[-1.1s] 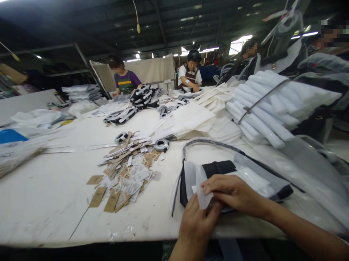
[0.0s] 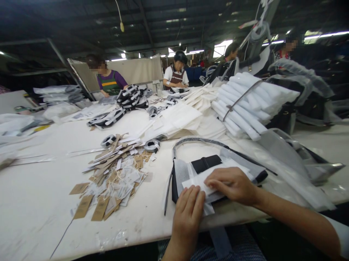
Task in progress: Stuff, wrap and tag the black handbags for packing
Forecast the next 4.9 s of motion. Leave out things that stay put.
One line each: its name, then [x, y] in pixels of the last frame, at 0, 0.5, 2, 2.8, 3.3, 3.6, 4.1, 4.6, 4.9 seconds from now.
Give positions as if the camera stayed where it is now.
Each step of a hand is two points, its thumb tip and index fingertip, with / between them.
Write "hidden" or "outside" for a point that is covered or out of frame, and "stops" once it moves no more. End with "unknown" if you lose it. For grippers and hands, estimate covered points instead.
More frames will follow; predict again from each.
translucent wrapping strip: [205, 194] [203, 195] [207, 203] [204, 204] [203, 205] [204, 205] hidden hidden hidden
translucent wrapping strip: [220, 242] [220, 242] [226, 260] [226, 260] [226, 260] [226, 260] outside outside [221, 234]
left hand: [200, 206]/[203, 193] [200, 205]/[204, 195] [203, 204]/[206, 193] [208, 208]/[202, 190] [204, 211]/[203, 194] [203, 213]/[205, 195] [200, 208]/[206, 195] [197, 205]/[206, 195] [198, 207]/[205, 196]
right hand: [209, 184]/[205, 187] [190, 172]/[185, 167] outside/[226, 260] [214, 209]/[206, 206] [218, 215]/[209, 210] [220, 215]/[209, 210] [230, 258]/[213, 250] outside [220, 224]/[205, 221]

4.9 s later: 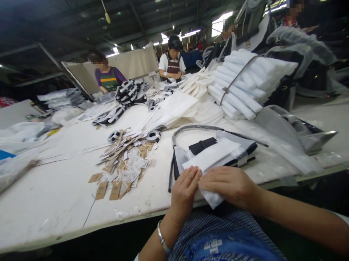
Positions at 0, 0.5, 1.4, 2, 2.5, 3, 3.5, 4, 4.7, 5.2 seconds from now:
black handbag in protective wrap: [211, 156] [208, 155] [210, 157] hidden hidden [206, 156] [209, 156] [207, 157] [204, 157] [203, 156]
translucent wrapping strip: [210, 194] [196, 167] [199, 163] hidden hidden [196, 164] [196, 161] hidden hidden hidden
piece of clear tape: hidden hidden hidden hidden [335, 114] [328, 148] [247, 160] [194, 165] [192, 162] [191, 162]
right hand: [211, 189]/[200, 188] [191, 163]/[192, 163] [193, 149]/[194, 146] unknown

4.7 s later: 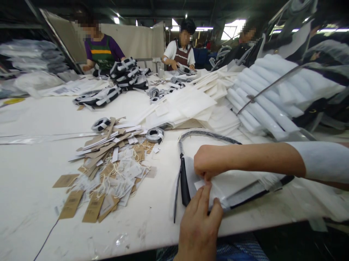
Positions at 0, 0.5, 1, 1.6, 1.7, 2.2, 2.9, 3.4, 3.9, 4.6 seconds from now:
black handbag in protective wrap: [232, 183] [230, 182] [231, 176] [232, 182] [232, 182] [232, 182] [238, 185] [235, 173] [261, 189] [249, 184]
rolled black strap in wrap: [155, 135] [155, 135] [155, 135] [155, 135] [155, 135] [155, 135] [155, 135] [155, 135] [155, 135] [170, 124]
piece of clear tape: [210, 184] [207, 184] [206, 180] [212, 185] [212, 185] [211, 185] [217, 193] [212, 189] hidden hidden
left hand: [218, 211]/[217, 202] [216, 208]/[217, 202] [215, 207]/[218, 201] [216, 210]/[218, 201] [213, 209]/[218, 201] [206, 207]/[217, 200] [197, 199]/[197, 185] [172, 176]/[162, 156] [215, 185]/[219, 181] [184, 126]/[178, 126]
right hand: [209, 180]/[209, 178] [205, 178]/[203, 163] [196, 169]/[197, 162] [205, 185]/[194, 166] [203, 181]/[197, 166] [196, 171]/[194, 166] [256, 158]/[248, 149] [289, 155]/[278, 138] [253, 199]/[240, 168] [234, 201]/[220, 186]

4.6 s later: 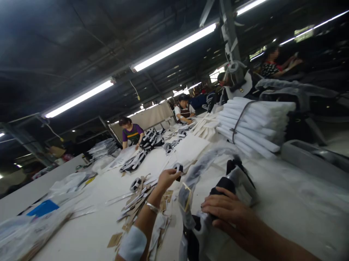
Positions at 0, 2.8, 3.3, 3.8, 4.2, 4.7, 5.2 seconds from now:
black handbag in protective wrap: [221, 207] hidden hidden [211, 217] [209, 226] [224, 233] [225, 224]
rolled black strap in wrap: [178, 170] hidden hidden hidden [201, 169] [205, 174] [200, 172]
brown cardboard strip: hidden hidden [132, 190] [111, 170] [221, 157] [257, 194] [281, 191]

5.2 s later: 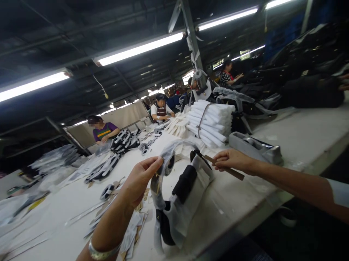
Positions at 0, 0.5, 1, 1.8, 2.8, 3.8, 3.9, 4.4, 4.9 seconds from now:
black handbag in protective wrap: [184, 197] [188, 193] [187, 194] [187, 196] [185, 210] [180, 211] [180, 210] [182, 212] [185, 215]
brown cardboard strip: [224, 167] [225, 159] [230, 158] [221, 200] [181, 170] [180, 171] [180, 169] [181, 173] [175, 169]
left hand: [165, 158]/[170, 164] [166, 158]/[170, 161] [166, 158]/[170, 162] [169, 161]/[172, 163] [176, 163]/[179, 169] [174, 166]/[174, 154] [174, 164]/[162, 144] [173, 165]/[159, 148] [178, 169]/[162, 147]
right hand: [212, 165]/[212, 163] [223, 159]/[227, 159] [224, 150]/[224, 149] [225, 196]/[221, 193] [176, 172]/[174, 172] [174, 160]/[171, 166] [174, 160]/[172, 167] [183, 162]/[177, 165] [179, 173]/[171, 166]

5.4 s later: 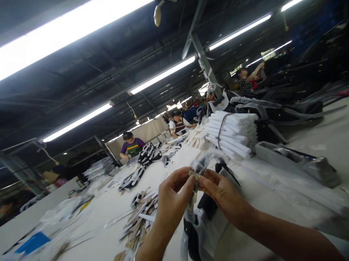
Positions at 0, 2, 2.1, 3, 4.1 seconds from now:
black handbag in protective wrap: [207, 215] [212, 204] [212, 204] [211, 204] [201, 219]
left hand: [195, 176]/[193, 169] [197, 177]/[189, 172] [197, 176]/[189, 172] [195, 177]/[189, 173] [197, 191]/[194, 181]
right hand: [198, 176]/[191, 171] [281, 147]/[284, 152] [300, 147]/[303, 152] unknown

